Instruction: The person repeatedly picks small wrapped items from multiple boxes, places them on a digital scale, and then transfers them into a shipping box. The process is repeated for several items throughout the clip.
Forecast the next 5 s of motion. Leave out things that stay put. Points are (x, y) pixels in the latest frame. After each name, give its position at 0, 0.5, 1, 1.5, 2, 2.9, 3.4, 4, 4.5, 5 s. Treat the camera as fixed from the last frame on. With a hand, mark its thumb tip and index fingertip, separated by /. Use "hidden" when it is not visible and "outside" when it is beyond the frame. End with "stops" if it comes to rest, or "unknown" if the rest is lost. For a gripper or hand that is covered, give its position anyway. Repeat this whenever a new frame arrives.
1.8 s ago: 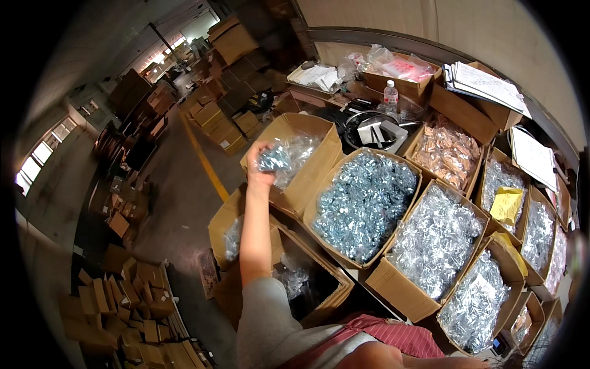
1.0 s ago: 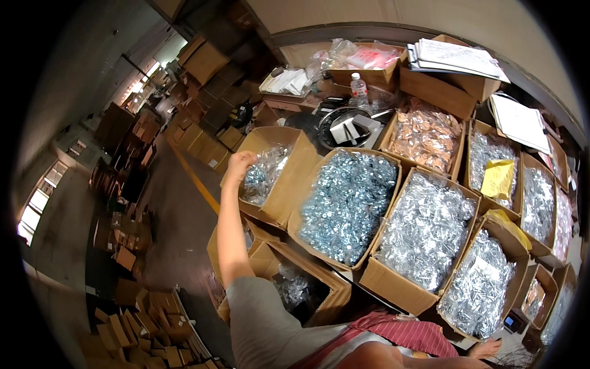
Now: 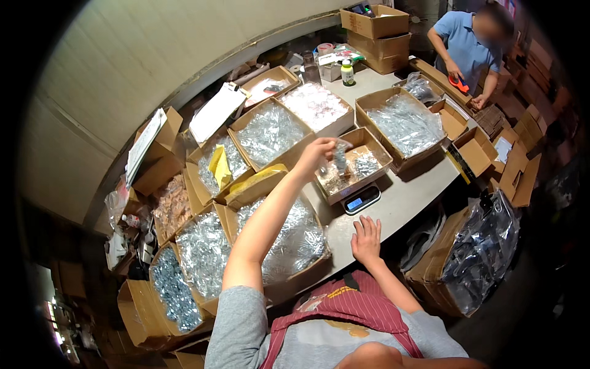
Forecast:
bag of bluish metal fittings: (338, 161) (362, 175) hidden hidden hidden hidden hidden hidden hidden hidden
clear bag of dark hardware: hidden hidden hidden (231, 364) (227, 368) outside outside outside (205, 352) (295, 253)
clear bag of silver bars: hidden hidden hidden hidden hidden hidden outside outside (201, 368) (271, 234)
left hand: (330, 144)/(333, 144) (207, 282)/(210, 275) outside outside outside outside outside outside outside (201, 353)/(208, 350)
right hand: (356, 236)/(358, 223) (360, 255)/(356, 243) (307, 292)/(299, 286) outside outside outside outside outside (200, 353)/(203, 357) (298, 233)/(292, 238)

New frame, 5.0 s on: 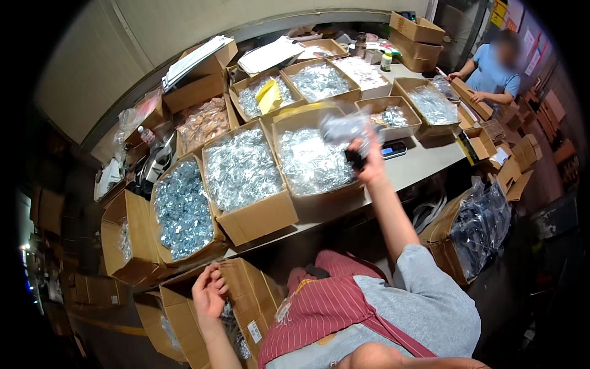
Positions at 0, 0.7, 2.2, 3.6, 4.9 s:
clear bag of dark hardware: (360, 149) (288, 272) (196, 314) (246, 296) (345, 252)
clear bag of silver bars: (343, 127) hidden hidden hidden (391, 119)
clear bag of black brackets: hidden (229, 346) (195, 352) (242, 346) (303, 267)
left hand: (207, 268)/(217, 264) (199, 330)/(200, 327) (185, 341)/(185, 331) (234, 339)/(231, 337) (301, 271)/(313, 255)
right hand: (370, 129)/(361, 135) (294, 283)/(286, 279) (203, 332)/(198, 322) (259, 329)/(251, 324) (348, 283)/(326, 268)

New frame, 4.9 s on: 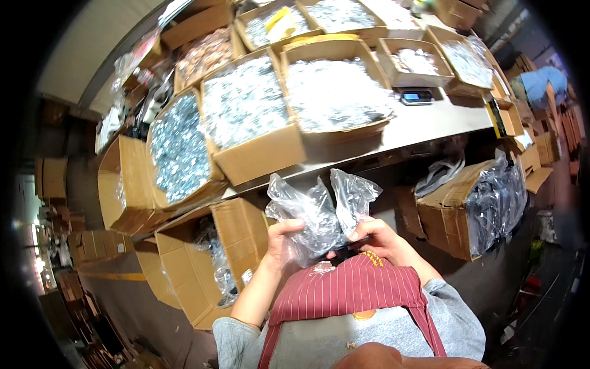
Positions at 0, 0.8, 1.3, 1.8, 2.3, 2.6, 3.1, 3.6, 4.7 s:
small cardboard tray: (416, 63) (416, 63) (416, 63) (416, 63) (412, 58) (438, 42) (521, 65) (521, 72) (512, 83)
clear bag of dark hardware: (353, 201) (472, 102) (457, 26) (395, 33) (391, 31) (403, 27) (419, 23) (492, 38) hidden
clear bag of silver bars: (415, 61) (415, 61) (415, 61) (415, 61) (415, 61) (439, 40) (519, 63) hidden hidden
clear bag of black brackets: (302, 217) (395, 105) (400, 40) (382, 36) (384, 25) (400, 19) (417, 17) (482, 35) hidden
left hand: (300, 221)/(315, 202) (394, 82)/(406, 88) (405, 31)/(407, 37) (383, 30)/(390, 32) (381, 19)/(385, 21) (394, 10)/(400, 15) (412, 8)/(414, 13) (487, 36)/(483, 40) (469, 39)/(468, 37)
right hand: (354, 238)/(330, 217) (478, 124)/(453, 108) (460, 54)/(447, 43) (460, 40)/(450, 42) (443, 71)/(437, 75) (478, 63)/(471, 63) (526, 84)/(534, 86) (525, 90)/(536, 84) (531, 112)/(528, 107)

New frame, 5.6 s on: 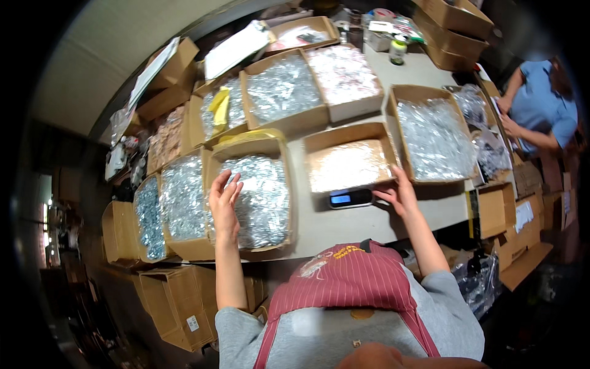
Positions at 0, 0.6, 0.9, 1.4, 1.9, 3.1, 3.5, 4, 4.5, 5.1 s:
small bag of tan parts: hidden (167, 149) (161, 141) (206, 132) (230, 93) (265, 92) (335, 151) (332, 163) stops
small bag of silver screws: hidden hidden hidden hidden hidden (280, 81) (373, 156) (381, 150) stops
small bag of white parts: hidden hidden hidden hidden hidden hidden hidden hidden (334, 83) (393, 104)
left hand: (233, 182)/(229, 172) (173, 156)/(166, 149) (168, 131)/(165, 129) (212, 124)/(208, 122) (238, 76)/(237, 80) (286, 73)/(287, 75) (364, 115)/(360, 116) (341, 74)/(336, 74) (351, 85)/(348, 83) (411, 99)/(408, 90)
right hand: (395, 168)/(388, 168) (402, 213)/(400, 208) (398, 221)/(401, 216) (399, 220)/(401, 215) (399, 216)/(402, 209) (420, 210)/(417, 205) (437, 201)/(436, 199) (438, 198)/(436, 200) stops

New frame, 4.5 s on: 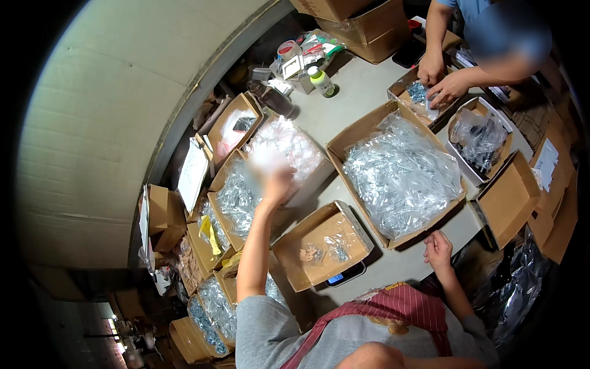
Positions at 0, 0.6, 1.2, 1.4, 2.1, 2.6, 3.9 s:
small bag of white parts: (284, 171) (344, 162) (333, 237) (334, 259) (334, 259) (334, 259) hidden
left hand: (292, 177)/(290, 173) (349, 163)/(341, 154) (318, 247)/(321, 234) (297, 272)/(292, 255) (265, 298)/(262, 298) (213, 321)/(215, 317) (206, 334)/(206, 331)
right hand: (431, 238)/(429, 243) (429, 237)/(428, 241) (430, 243)/(427, 240) (432, 247)/(430, 249) (432, 256)/(433, 248) (418, 269)/(421, 259) (411, 281)/(413, 270)

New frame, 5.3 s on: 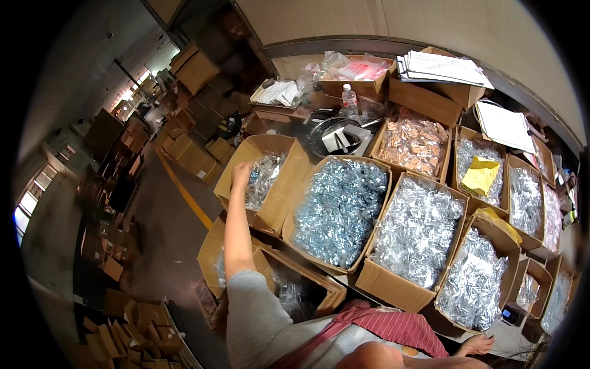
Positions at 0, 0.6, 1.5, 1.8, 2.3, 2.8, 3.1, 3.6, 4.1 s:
bag of bluish metal fittings: (253, 175) (270, 174) (286, 153) (438, 186) (541, 272) (529, 301) (529, 301) hidden hidden
left hand: (250, 162)/(249, 164) (272, 173)/(266, 171) (277, 137)/(279, 140) (438, 160)/(443, 165) (550, 251)/(550, 258) (359, 264)/(364, 258) (239, 274)/(241, 269) (223, 265)/(226, 262) (250, 260)/(247, 259)
right hand: (487, 337)/(494, 337) (490, 340)/(498, 339) (489, 340)/(497, 339) (492, 331)/(501, 327) (489, 326)/(500, 319) (479, 340)/(489, 333) (484, 337)/(487, 327) (295, 291)/(287, 287) (295, 288)/(293, 280)

